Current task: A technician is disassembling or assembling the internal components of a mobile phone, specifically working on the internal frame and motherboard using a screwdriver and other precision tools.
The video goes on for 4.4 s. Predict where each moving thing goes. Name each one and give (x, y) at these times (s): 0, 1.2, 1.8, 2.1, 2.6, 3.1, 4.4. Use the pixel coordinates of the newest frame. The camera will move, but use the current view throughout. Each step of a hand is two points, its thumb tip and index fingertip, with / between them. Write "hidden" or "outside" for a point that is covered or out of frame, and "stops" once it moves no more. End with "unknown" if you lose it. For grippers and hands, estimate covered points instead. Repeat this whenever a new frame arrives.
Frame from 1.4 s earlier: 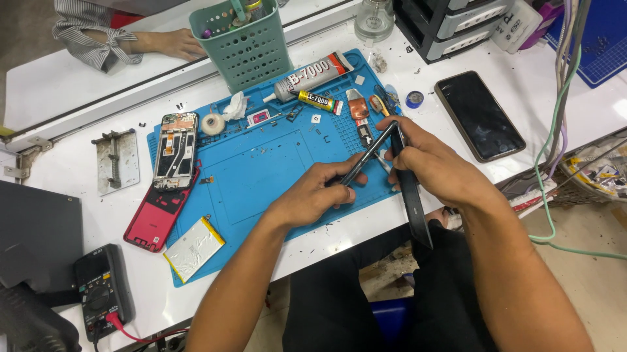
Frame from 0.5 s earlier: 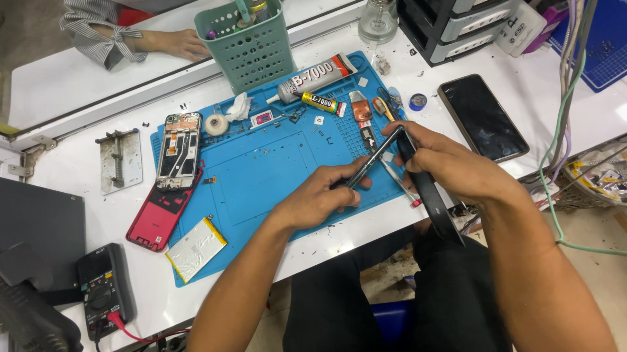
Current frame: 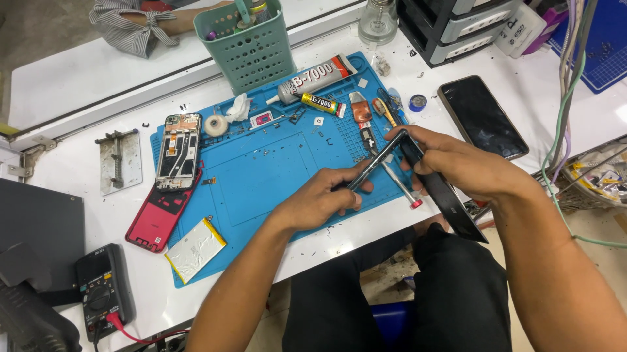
opened black phone body: (370, 167) (364, 181) (360, 192) (358, 190) (365, 202) (361, 196) (301, 126)
black phone back cover: (442, 191) (474, 191) (478, 179) (467, 153) (485, 165) (487, 160) (391, 65)
left hand: (358, 199)/(379, 164) (354, 205)/(372, 202) (354, 208)/(366, 215) (349, 204)/(366, 217) (347, 212)/(369, 235) (342, 205)/(369, 227) (293, 141)/(322, 116)
right hand: (420, 167)/(379, 139) (440, 172)/(393, 161) (441, 164)/(405, 160) (454, 148)/(438, 152) (461, 150)/(435, 151) (467, 143)/(442, 146) (418, 67)/(422, 45)

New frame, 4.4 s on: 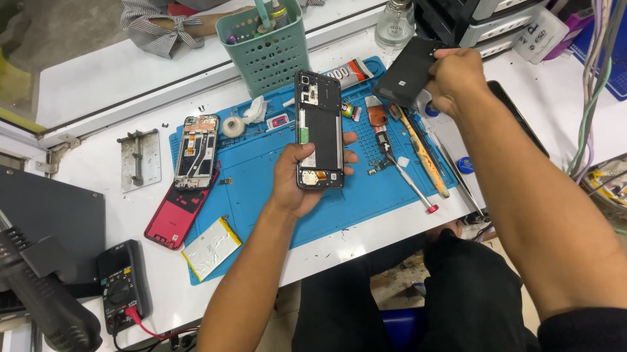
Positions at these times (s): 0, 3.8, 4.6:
opened black phone body: (319, 130) (314, 138) (343, 151)
black phone back cover: (411, 71) (393, 64) (393, 64)
left hand: (312, 145)/(340, 121) (305, 156)/(337, 126) (341, 178)/(356, 158)
right hand: (435, 73)/(440, 51) outside (380, 178)/(380, 155)

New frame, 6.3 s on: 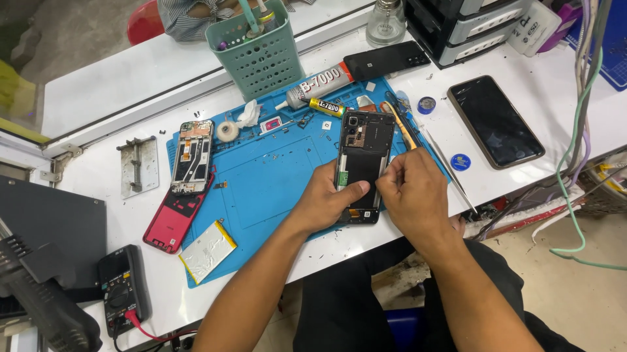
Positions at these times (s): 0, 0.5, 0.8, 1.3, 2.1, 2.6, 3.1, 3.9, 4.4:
opened black phone body: (362, 166) (354, 164) (342, 157) (336, 146) (335, 197) (332, 194) (332, 196) (329, 198) (324, 202)
long thin metal blade tool: (449, 168) (449, 168) (449, 168) (449, 168) (449, 168) (449, 168) (436, 190) (460, 178) (428, 175)
left hand: (365, 180)/(372, 169) (363, 181)/(371, 170) (349, 164)/(360, 154) (342, 155)/(353, 144) (349, 234)/(350, 176) (344, 228)/(340, 175) (340, 229)/(335, 179) (337, 197)/(335, 177) (319, 204)/(320, 191)
right hand: (392, 168)/(393, 175) (415, 162)/(407, 162) (401, 182)/(392, 187) (387, 189)/(378, 173) (352, 231)/(366, 178) (360, 227)/(369, 177) (425, 195)/(415, 186) (476, 190)/(471, 192) (412, 174)/(413, 166)

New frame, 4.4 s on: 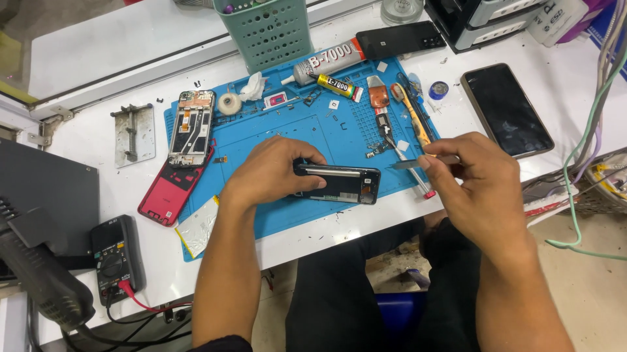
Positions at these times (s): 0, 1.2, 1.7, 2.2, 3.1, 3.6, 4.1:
opened black phone body: (328, 182) (331, 121) (315, 116) (315, 119) (316, 120) (319, 121) (327, 120)
long thin metal blade tool: (441, 159) (398, 153) (453, 192) (418, 207) (409, 202) (405, 202) (408, 193)
left hand: (323, 183)/(324, 171) (354, 132)/(356, 122) (347, 132)/(340, 118) (349, 134)/(341, 119) (353, 134)/(346, 123) (354, 134)/(348, 126) (357, 130)/(354, 126)
right hand: (424, 157)/(426, 150) (371, 167)/(367, 172) (404, 179)/(405, 169) (383, 174)/(391, 177) (380, 172)/(386, 178) (376, 170)/(383, 175) (379, 164)/(388, 168)

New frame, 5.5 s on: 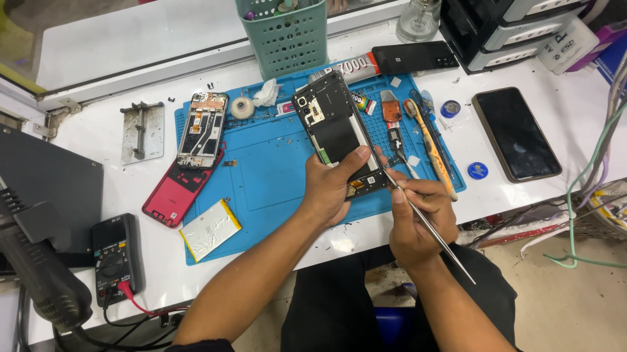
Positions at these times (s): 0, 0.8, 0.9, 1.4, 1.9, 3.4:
opened black phone body: (339, 135) (341, 134) (341, 135) (343, 137) (345, 138) (354, 146)
left hand: (372, 148)/(367, 141) (371, 148)/(366, 141) (372, 147)/(367, 141) (374, 149)/(369, 141) (379, 153)/(374, 144) (382, 162)/(375, 153)
right hand: (400, 190)/(404, 197) (406, 190)/(410, 195) (402, 190)/(406, 195) (403, 188)/(407, 194) (403, 185)/(408, 191) (404, 182)/(412, 186)

